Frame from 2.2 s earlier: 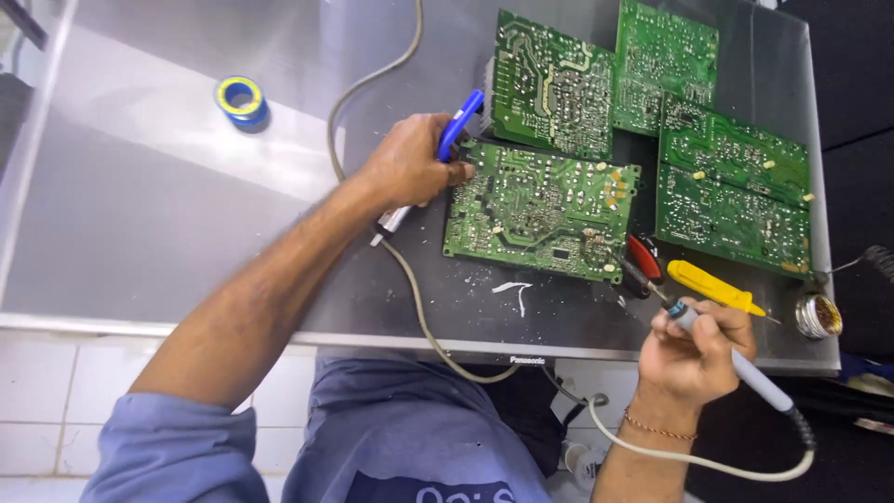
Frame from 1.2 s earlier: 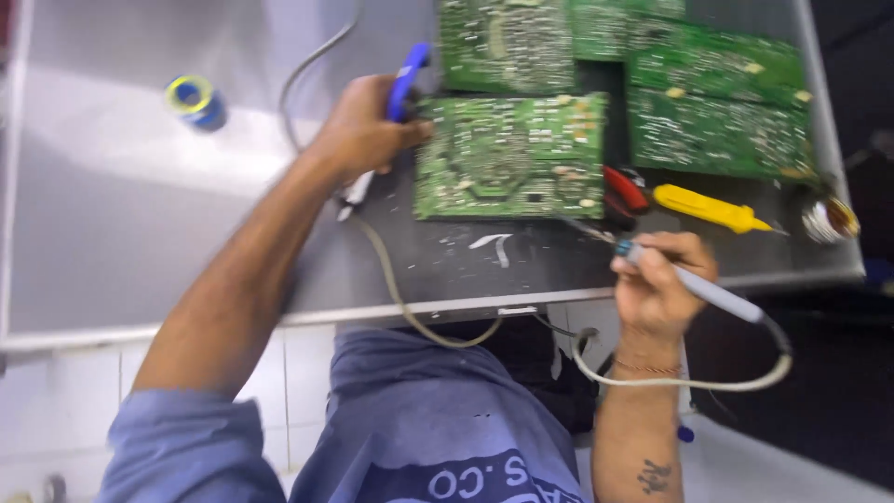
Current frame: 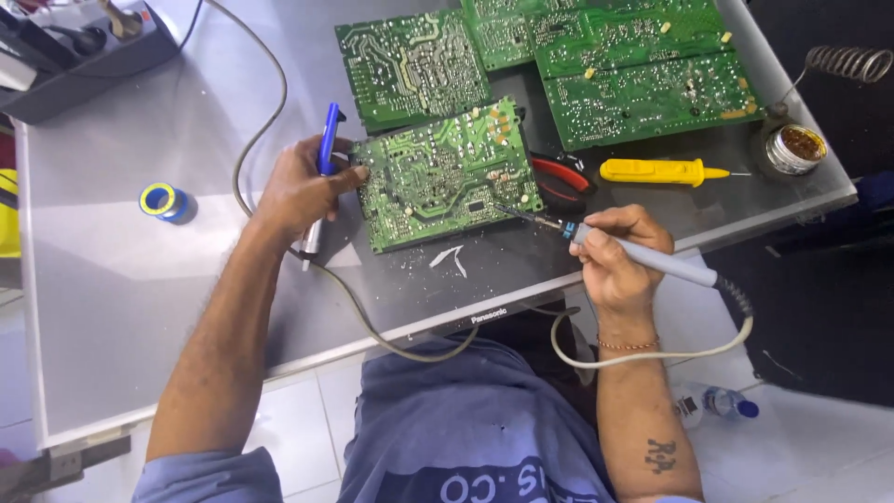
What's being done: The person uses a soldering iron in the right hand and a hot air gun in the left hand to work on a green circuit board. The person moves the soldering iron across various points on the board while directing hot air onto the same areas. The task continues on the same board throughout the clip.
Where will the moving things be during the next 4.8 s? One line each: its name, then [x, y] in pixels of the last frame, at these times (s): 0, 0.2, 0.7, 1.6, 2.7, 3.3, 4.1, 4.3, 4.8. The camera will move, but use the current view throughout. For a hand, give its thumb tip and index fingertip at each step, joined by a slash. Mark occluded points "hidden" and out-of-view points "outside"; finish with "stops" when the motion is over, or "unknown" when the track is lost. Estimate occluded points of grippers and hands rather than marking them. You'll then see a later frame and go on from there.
grey soldering iron: [629, 250] [632, 251] [633, 247] [632, 247] [640, 257] [645, 268] [636, 267] stops
right hand: [590, 234]/[590, 225] [592, 229]/[592, 223] [639, 226]/[605, 207] [599, 222]/[604, 217] [613, 234]/[608, 214] [603, 242]/[607, 235] [593, 241]/[599, 233] stops

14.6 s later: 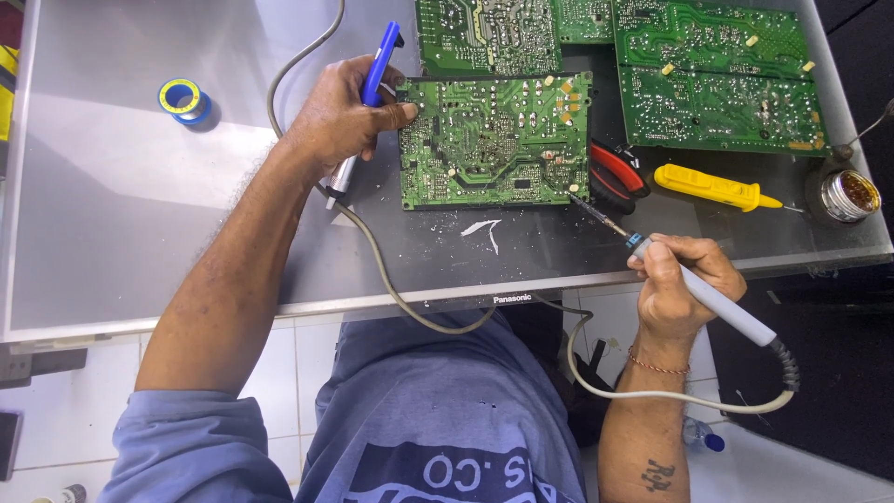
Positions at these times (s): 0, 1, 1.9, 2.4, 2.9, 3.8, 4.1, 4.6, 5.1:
grey soldering iron: [690, 282] [685, 269] [682, 269] [682, 270] [686, 269] [681, 255] stops
right hand: [655, 249]/[657, 244] [647, 234]/[651, 228] [644, 235]/[645, 228] [644, 236]/[646, 229] [651, 231]/[658, 223] [661, 225]/[662, 221] stops

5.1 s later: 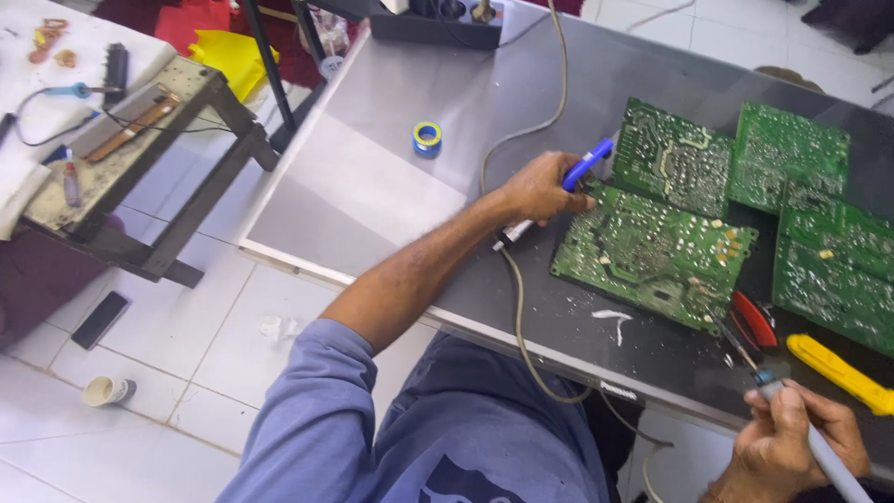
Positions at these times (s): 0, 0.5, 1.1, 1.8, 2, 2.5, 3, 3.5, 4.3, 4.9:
right hand: [790, 389]/[788, 390] [778, 384]/[780, 378] [771, 384]/[770, 380] [762, 381]/[763, 378] [764, 380]/[766, 377] [764, 380]/[766, 377] [773, 390]/[775, 385] [777, 388]/[783, 386] [781, 384]/[781, 378] [783, 389]/[784, 386]

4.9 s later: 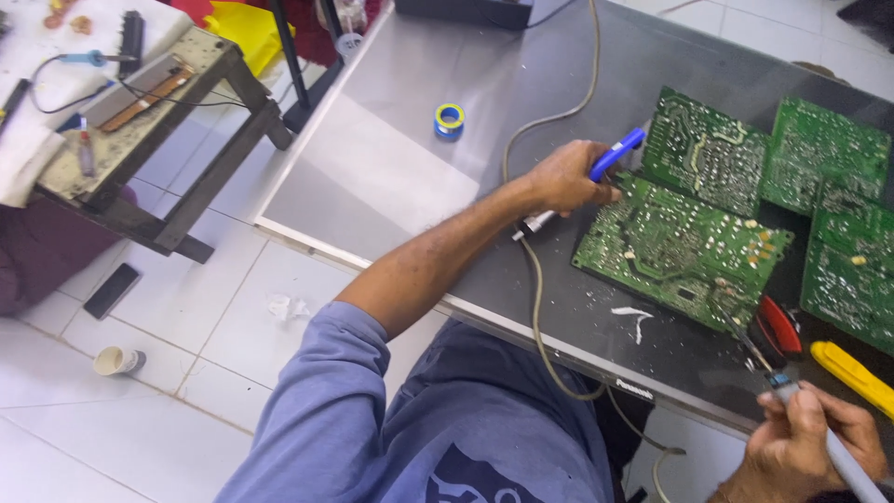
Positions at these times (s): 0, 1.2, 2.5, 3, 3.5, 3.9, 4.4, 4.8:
grey soldering iron: [820, 432] [789, 388] [783, 382] [789, 392] [776, 383] stops
right hand: [804, 396]/[804, 394] [745, 346]/[746, 345] [741, 340]/[740, 338] [749, 348]/[749, 346] [734, 338]/[735, 338] stops

